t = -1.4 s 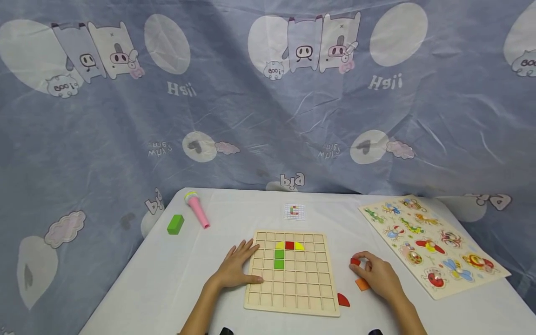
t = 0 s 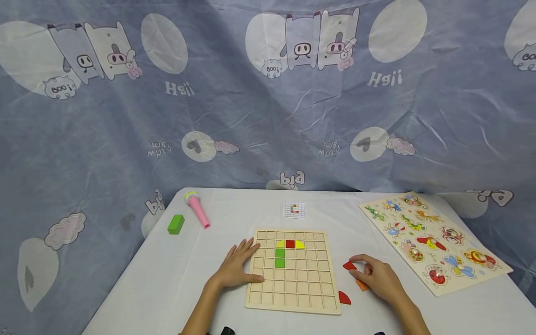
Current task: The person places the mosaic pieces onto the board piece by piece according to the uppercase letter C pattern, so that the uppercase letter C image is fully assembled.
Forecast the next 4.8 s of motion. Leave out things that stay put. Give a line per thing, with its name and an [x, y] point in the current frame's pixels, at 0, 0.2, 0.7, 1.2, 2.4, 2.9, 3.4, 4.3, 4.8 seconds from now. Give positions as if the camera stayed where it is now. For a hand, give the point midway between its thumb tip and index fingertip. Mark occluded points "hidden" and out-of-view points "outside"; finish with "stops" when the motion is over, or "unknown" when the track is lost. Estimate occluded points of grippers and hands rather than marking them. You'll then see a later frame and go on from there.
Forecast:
red quarter-circle mosaic piece: [349, 266] [349, 266] [350, 267] [350, 268] [350, 267] [339, 259] [314, 256] [280, 273] [281, 274]
right hand: [356, 267] [356, 265] [355, 267] [355, 267] [356, 267] [345, 260] [320, 257] [286, 275] [286, 275]

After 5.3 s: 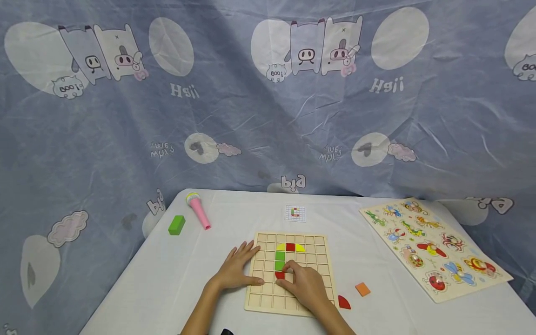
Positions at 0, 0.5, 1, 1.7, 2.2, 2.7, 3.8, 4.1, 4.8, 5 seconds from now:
right hand: [285, 277] [286, 277] [287, 276] [287, 277] [291, 279] [318, 278] [373, 282] [375, 283] [373, 284] [371, 286]

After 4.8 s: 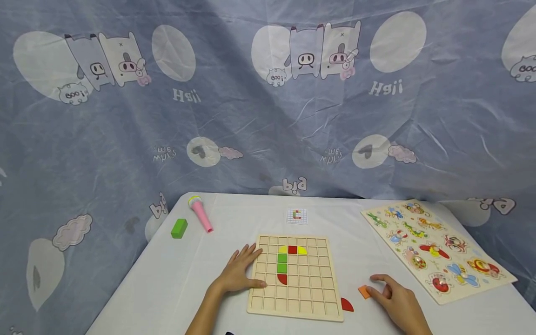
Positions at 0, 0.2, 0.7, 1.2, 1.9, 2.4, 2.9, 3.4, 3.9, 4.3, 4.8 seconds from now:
orange square mosaic piece: [365, 291] [364, 291] [365, 292] [367, 294] [365, 298] [366, 294] [352, 281] [319, 281] [298, 282] [295, 281] [292, 281]
right hand: [376, 286] [373, 288] [369, 294] [370, 296] [371, 290] [374, 299] [359, 285] [326, 285] [304, 284] [301, 283] [299, 282]

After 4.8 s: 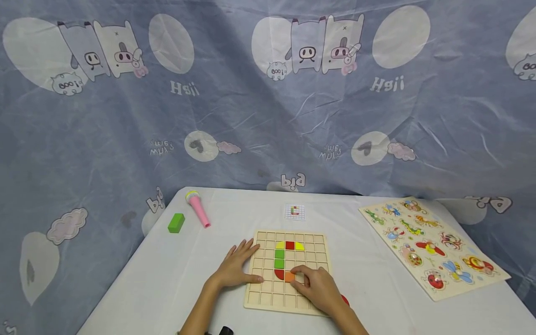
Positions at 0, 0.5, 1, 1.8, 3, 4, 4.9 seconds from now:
right hand: [296, 279] [297, 277] [304, 278] [345, 293] [342, 306] [343, 310] [349, 308]

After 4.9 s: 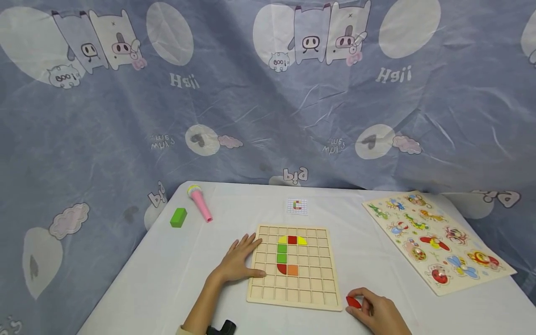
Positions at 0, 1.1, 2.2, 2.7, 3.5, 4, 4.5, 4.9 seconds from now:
red quarter-circle mosaic piece: [353, 301] [357, 297] [361, 295] [362, 296] [359, 295] [360, 293] [361, 286] [360, 286]
right hand: [352, 304] [356, 299] [360, 297] [359, 298] [359, 297] [360, 295] [370, 291] [370, 290]

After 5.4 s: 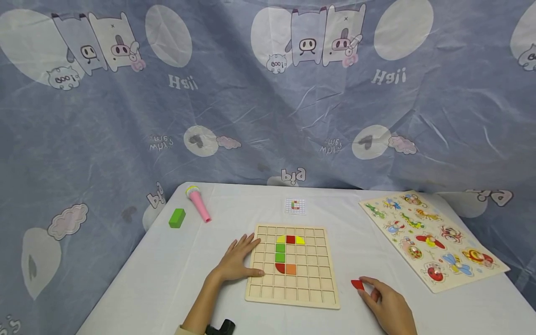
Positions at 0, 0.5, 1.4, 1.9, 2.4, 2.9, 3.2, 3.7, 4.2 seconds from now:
red quarter-circle mosaic piece: [358, 284] [358, 282] [356, 279] [355, 279] [353, 279] [353, 278] [351, 275] [327, 269] [311, 270]
right hand: [367, 288] [374, 287] [371, 277] [363, 280] [358, 281] [361, 280] [357, 277] [332, 272] [317, 274]

